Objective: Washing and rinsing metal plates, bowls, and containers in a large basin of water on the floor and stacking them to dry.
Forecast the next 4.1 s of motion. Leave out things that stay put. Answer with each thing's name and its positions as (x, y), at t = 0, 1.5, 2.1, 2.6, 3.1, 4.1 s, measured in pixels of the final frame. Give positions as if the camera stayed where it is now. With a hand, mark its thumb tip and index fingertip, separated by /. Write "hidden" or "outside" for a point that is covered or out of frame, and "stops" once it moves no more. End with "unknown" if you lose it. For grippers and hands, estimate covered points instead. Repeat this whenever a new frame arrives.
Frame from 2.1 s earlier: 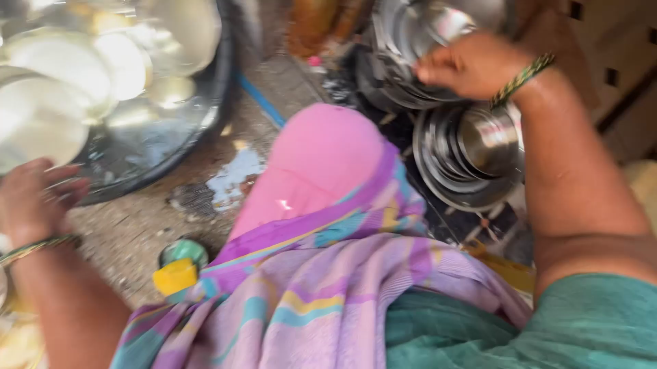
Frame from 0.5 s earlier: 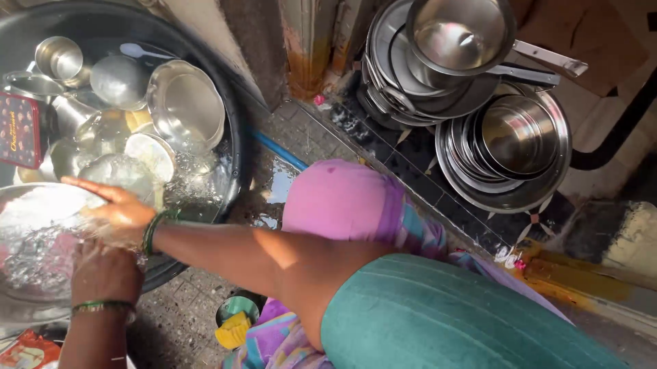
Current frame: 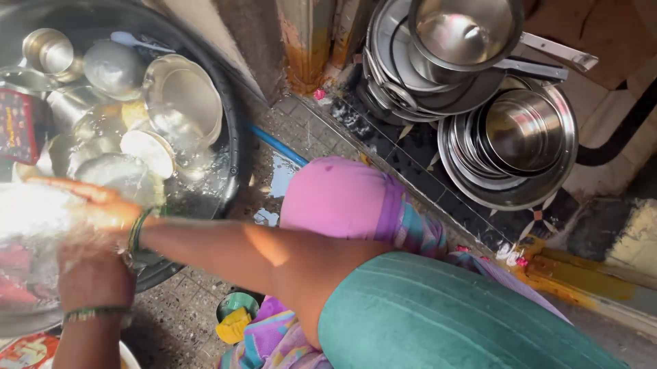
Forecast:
round straight-sided steel container: (29, 256) (94, 250) (62, 291) (638, 182) (534, 134) (618, 184)
left hand: (116, 255)/(94, 247) (37, 309)/(60, 277) (86, 305)/(103, 295) unknown
right hand: (65, 200)/(41, 186) (98, 185)/(92, 186) (214, 291)/(201, 297) (630, 220)/(633, 167) (524, 168)/(529, 166) (600, 212)/(602, 203)

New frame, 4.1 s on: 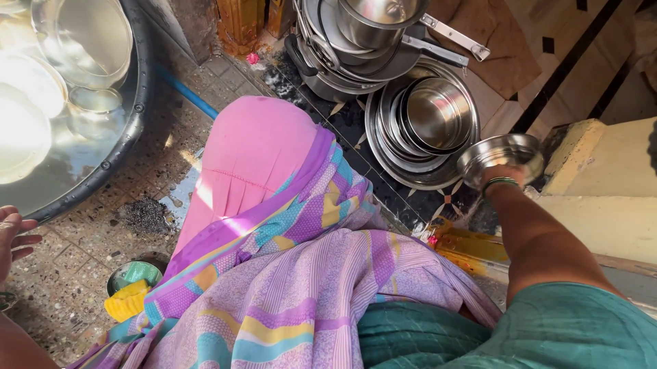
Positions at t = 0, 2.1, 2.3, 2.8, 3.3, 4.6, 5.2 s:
round straight-sided steel container: (500, 160) (466, 167) (466, 167) hidden hidden hidden hidden
scalloped steel plate: (84, 39) (84, 39) (84, 39) (106, 67) (72, 40) outside outside
right hand: (487, 184)/(491, 178) (470, 126)/(474, 126) (416, 133)/(421, 141) (126, 61)/(120, 33) outside (15, 129)/outside (3, 134)/outside

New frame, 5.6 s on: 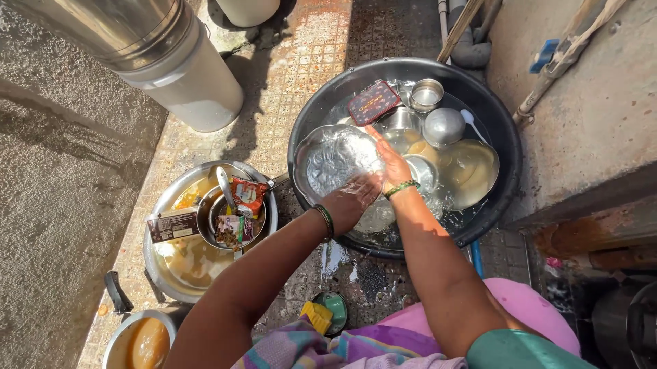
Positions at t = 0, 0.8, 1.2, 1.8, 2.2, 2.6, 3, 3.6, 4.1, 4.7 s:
scalloped steel plate: (338, 165) (342, 163) (337, 166) (365, 203) (363, 193) (367, 202) (365, 203) (367, 206) (372, 208) (371, 215)
left hand: (360, 196)/(367, 177) (331, 161)/(322, 142) (303, 184)/(295, 165) (333, 202)/(337, 197) (343, 204)/(336, 183) (338, 206)/(331, 180) (337, 207)/(331, 181) (339, 208)/(333, 182) (339, 208)/(334, 184) (340, 209)/(338, 188)
right hand: (370, 143)/(364, 128) (353, 137)/(353, 120) (393, 117)/(372, 132) (364, 170)/(363, 164) (370, 160)/(372, 156) (358, 173)/(366, 162) (360, 175)/(366, 165) (357, 181)/(356, 165) (358, 184)/(359, 169) (345, 188)/(349, 178)

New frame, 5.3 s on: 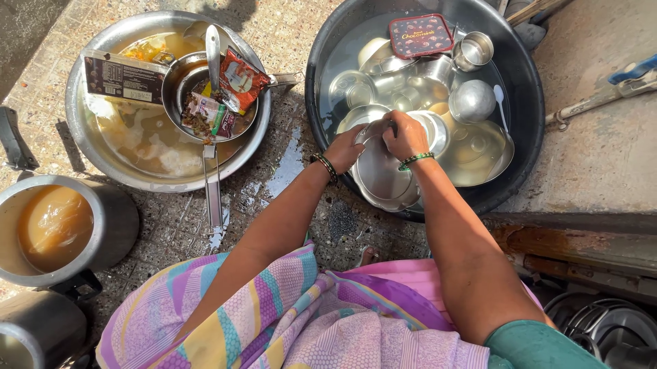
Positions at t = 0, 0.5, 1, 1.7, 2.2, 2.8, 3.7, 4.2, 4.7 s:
scalloped steel plate: (386, 165) (350, 134) (368, 141) (385, 145) (384, 146) (383, 146) (367, 136) (367, 107) (367, 109)
left hand: (362, 146)/(366, 123) (331, 112)/(330, 88) (350, 115)/(351, 90) (357, 138)/(363, 105) (359, 137)/(365, 105) (356, 136)/(364, 104) (351, 116)/(353, 86) (340, 105)/(344, 66) (338, 118)/(336, 87)
right hand: (377, 134)/(385, 120) (408, 148)/(397, 145) (382, 101)/(376, 93) (405, 115)/(412, 117) (407, 114)/(413, 118) (408, 114)/(411, 121) (387, 97)/(371, 97) (414, 141)/(406, 136) (401, 116)/(408, 111)

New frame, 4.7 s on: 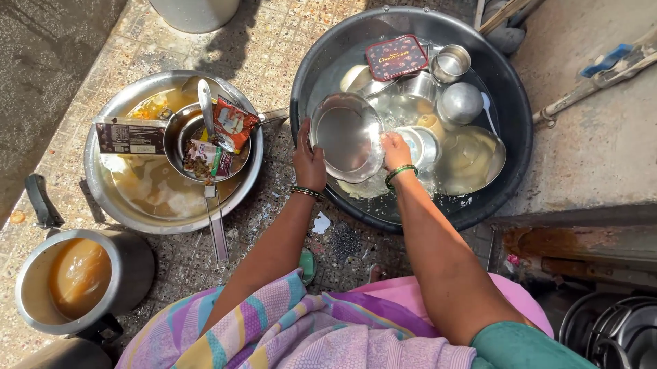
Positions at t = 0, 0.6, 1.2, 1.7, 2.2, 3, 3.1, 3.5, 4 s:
scalloped steel plate: (347, 137) (370, 175) (370, 177) (353, 164) (344, 158) (344, 145) (356, 148) (375, 145) outside
left hand: (319, 150)/(312, 123) (342, 164)/(344, 143) (342, 164)/(344, 144) (324, 149)/(327, 134) (315, 142)/(313, 122) (311, 141)/(311, 119) (320, 143)/(320, 122) (336, 147)/(331, 133) (351, 163)/(336, 161)
right hand: (382, 138)/(389, 132) (374, 149)/(375, 127) (368, 155)/(374, 132) (407, 141)/(398, 144) (352, 132)/(335, 131) (371, 131)/(352, 131) (362, 125)/(352, 118) (416, 143)/(414, 135) outside

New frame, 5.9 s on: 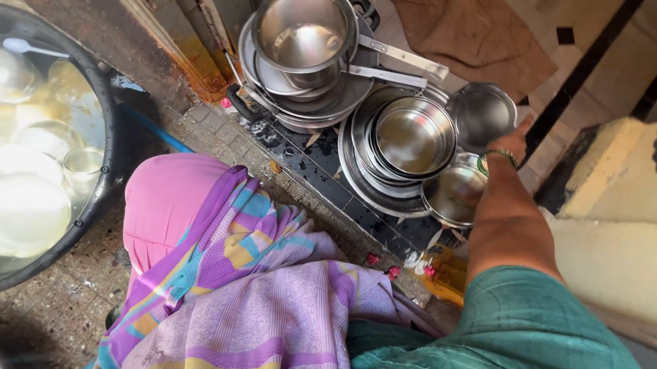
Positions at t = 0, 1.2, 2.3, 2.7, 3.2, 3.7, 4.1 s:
scalloped steel plate: (480, 117) (491, 140) hidden hidden hidden hidden hidden
scalloped steel plate: (26, 214) (26, 214) (96, 253) (22, 227) (85, 237) (73, 245) (58, 249)
right hand: (498, 138)/(531, 114) (598, 112)/(608, 99) (129, 231)/(137, 222) (6, 210)/outside (95, 198)/(92, 190) (56, 277)/(29, 260) (31, 262)/(9, 230)

